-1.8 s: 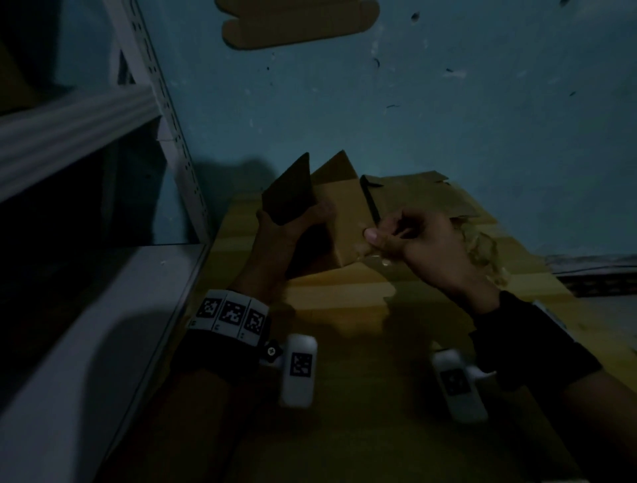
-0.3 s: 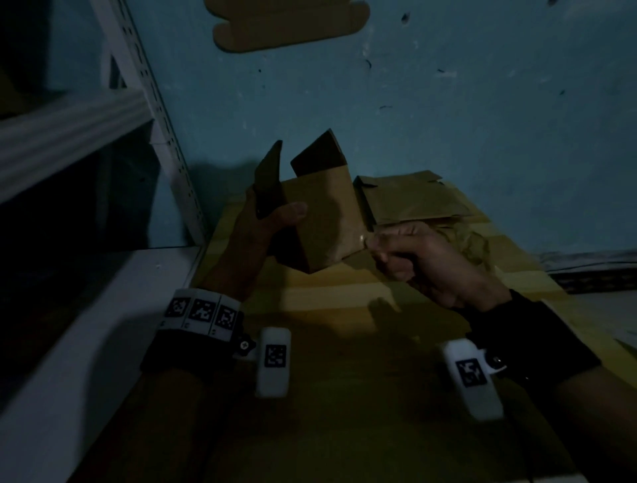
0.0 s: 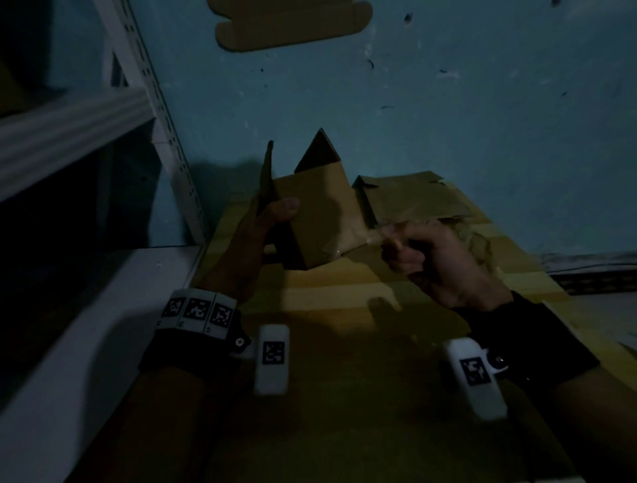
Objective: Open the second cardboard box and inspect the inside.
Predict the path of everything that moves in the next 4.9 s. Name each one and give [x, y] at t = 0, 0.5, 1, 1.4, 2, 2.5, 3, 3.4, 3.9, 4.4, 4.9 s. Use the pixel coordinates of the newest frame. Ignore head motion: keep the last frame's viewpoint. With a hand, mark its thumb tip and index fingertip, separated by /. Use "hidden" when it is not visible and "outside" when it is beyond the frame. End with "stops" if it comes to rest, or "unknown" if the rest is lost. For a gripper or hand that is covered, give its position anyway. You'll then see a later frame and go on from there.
small brown cardboard box: [315, 212] [319, 223] [283, 210] [302, 217] [321, 227] [319, 224] [314, 224] [306, 217] [304, 209] [321, 214] [319, 237]
short strip of clear tape: [366, 238] [388, 222] [423, 209] hidden hidden hidden hidden hidden hidden hidden hidden
left hand: [295, 205]/[294, 190] [307, 214]/[308, 206] [260, 195]/[291, 190] [277, 202]/[306, 197] [302, 213]/[314, 209] [307, 210]/[310, 209] [308, 212]/[311, 215] [303, 203]/[303, 201] [304, 200]/[279, 186] [299, 199]/[264, 190] [312, 216]/[304, 212]
right hand: [386, 236]/[401, 251] [413, 214]/[425, 228] [439, 198]/[463, 199] [458, 251]/[467, 260] [463, 257]/[472, 238] [368, 234]/[368, 220] [335, 265]/[342, 258] [338, 255]/[348, 254] [357, 218]/[360, 251] [343, 240]/[352, 259] [345, 249]/[356, 263]

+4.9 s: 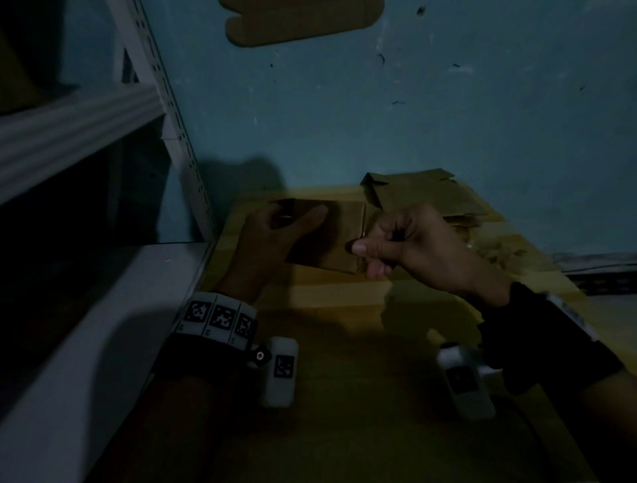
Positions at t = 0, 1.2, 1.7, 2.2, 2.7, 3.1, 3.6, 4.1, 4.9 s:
small brown cardboard box: [330, 234] [334, 236] [337, 240] [337, 240] [341, 242] stops
left hand: [324, 212]/[315, 209] [334, 214]/[325, 211] [335, 219]/[334, 233] [338, 220]/[336, 226] [341, 220]/[337, 236] [339, 221]/[334, 234] [338, 221]/[333, 231] [345, 221]/[338, 235] [345, 221]/[339, 236]
right hand: [357, 246]/[368, 260] [368, 230]/[372, 214] [370, 231]/[373, 231] [358, 245]/[363, 202] [365, 242]/[367, 231] [355, 249]/[363, 214] [369, 228]/[367, 241] [366, 240]/[377, 250] [357, 226]/[365, 223]

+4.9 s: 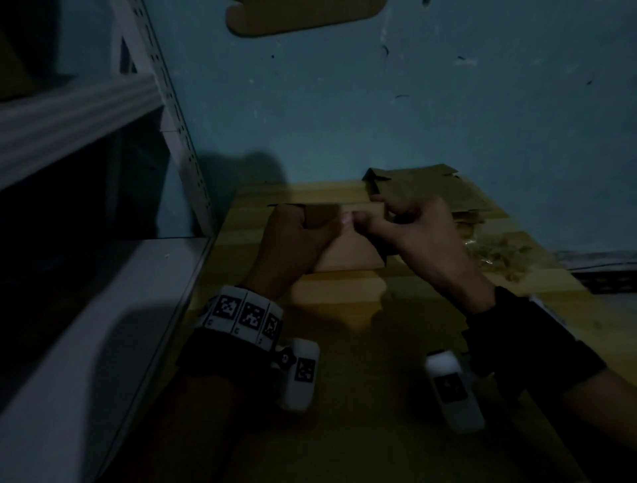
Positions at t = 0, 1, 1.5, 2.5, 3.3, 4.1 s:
small brown cardboard box: [344, 237] [342, 237] [337, 235] [338, 238] [325, 227] [329, 226]
left hand: [346, 215]/[340, 230] [341, 216]/[339, 222] [333, 216]/[331, 223] [332, 214]/[329, 225] [320, 206]/[325, 210] [324, 204]/[331, 208]
right hand: [359, 220]/[367, 217] [356, 229]/[363, 208] [381, 231]/[368, 213] [368, 211]/[380, 239] [390, 204]/[394, 200] [387, 208]/[391, 218]

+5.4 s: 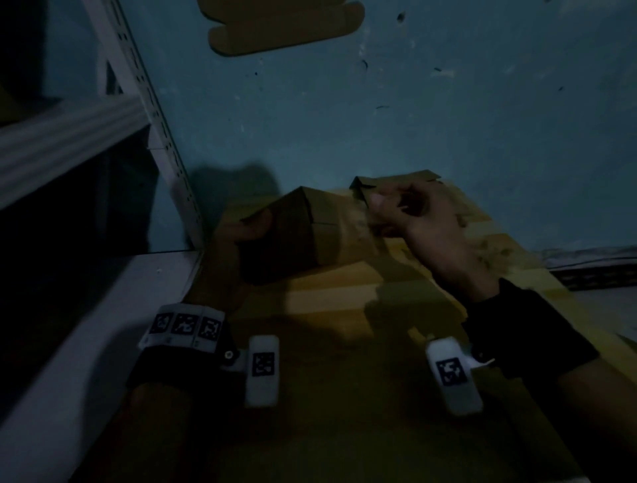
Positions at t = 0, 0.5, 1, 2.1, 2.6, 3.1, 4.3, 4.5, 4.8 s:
small brown cardboard box: [304, 234] [310, 233] [311, 230] [318, 227] [316, 224] [331, 231] [306, 236] [316, 235] [330, 238]
long strip of clear tape: [358, 217] [353, 219] [392, 213] [387, 211] [385, 215] hidden [451, 206] [442, 207] [450, 221]
left hand: [270, 214]/[292, 214] [281, 212]/[300, 210] [278, 218]/[300, 208] [273, 214]/[293, 213] [270, 203]/[289, 211] [343, 258]/[291, 179] [307, 281]/[293, 215] [316, 287]/[298, 210] [324, 291]/[313, 212]
right hand: [376, 196]/[383, 194] [362, 215]/[370, 225] [403, 201]/[408, 216] [393, 209]/[390, 237] [386, 211]/[392, 234] [373, 208]/[402, 229] [468, 167]/[458, 193] [467, 167]/[443, 210] [455, 223]/[461, 224]

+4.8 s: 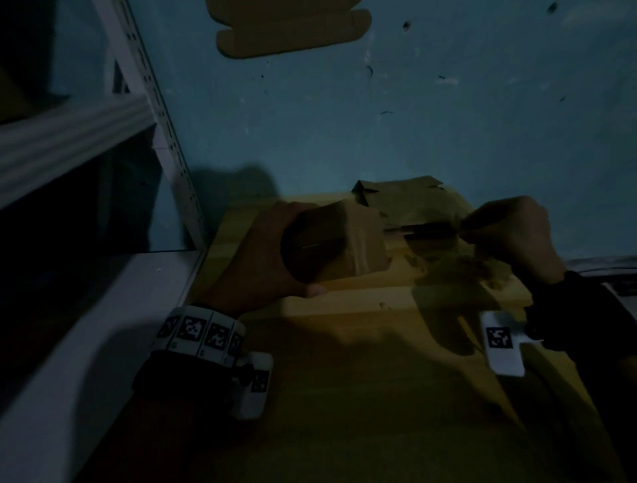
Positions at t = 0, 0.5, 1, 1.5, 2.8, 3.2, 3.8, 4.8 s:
small brown cardboard box: [334, 241] [348, 255] [338, 257] [340, 253] [336, 246] [342, 253] [338, 232] [307, 226]
long strip of clear tape: [453, 227] [462, 242] [472, 239] hidden hidden hidden hidden hidden
piece of clear tape: hidden [359, 246] [362, 250] [359, 246] [363, 228] [377, 235] [375, 221] [366, 229]
left hand: [327, 294]/[318, 215] [338, 306]/[333, 218] [326, 300]/[330, 217] [321, 278]/[329, 214] [313, 287]/[316, 210] [314, 293]/[327, 217] [315, 268]/[321, 203] [303, 259]/[291, 202]
right hand: [458, 229]/[464, 230] [464, 229]/[473, 238] [477, 220]/[477, 214] [355, 246]/[377, 269] [369, 219]/[376, 257] [386, 218]/[402, 237] [391, 210]/[398, 241] [393, 225]/[387, 239]

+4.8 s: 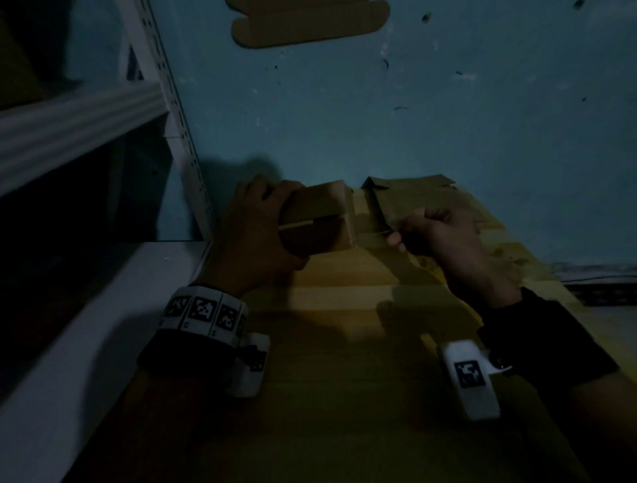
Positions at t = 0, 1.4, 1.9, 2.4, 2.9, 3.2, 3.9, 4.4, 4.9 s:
piece of clear tape: [376, 225] [465, 263] [452, 265] [449, 265] [450, 263] [451, 267] [463, 252] hidden hidden
left hand: [311, 252]/[301, 194] [317, 251]/[286, 206] [321, 253]/[290, 207] [318, 254]/[291, 206] [322, 256]/[291, 210] [321, 254]/[293, 204] [327, 256]/[294, 205] [328, 257]/[296, 206] [331, 261]/[299, 202]
right hand: [404, 221]/[397, 236] [479, 271]/[476, 258] [468, 253]/[479, 261] [462, 266]/[464, 266] [459, 269]/[461, 260] [468, 259]/[464, 265] [469, 248]/[481, 234] [480, 227]/[484, 220] [458, 224]/[470, 222]

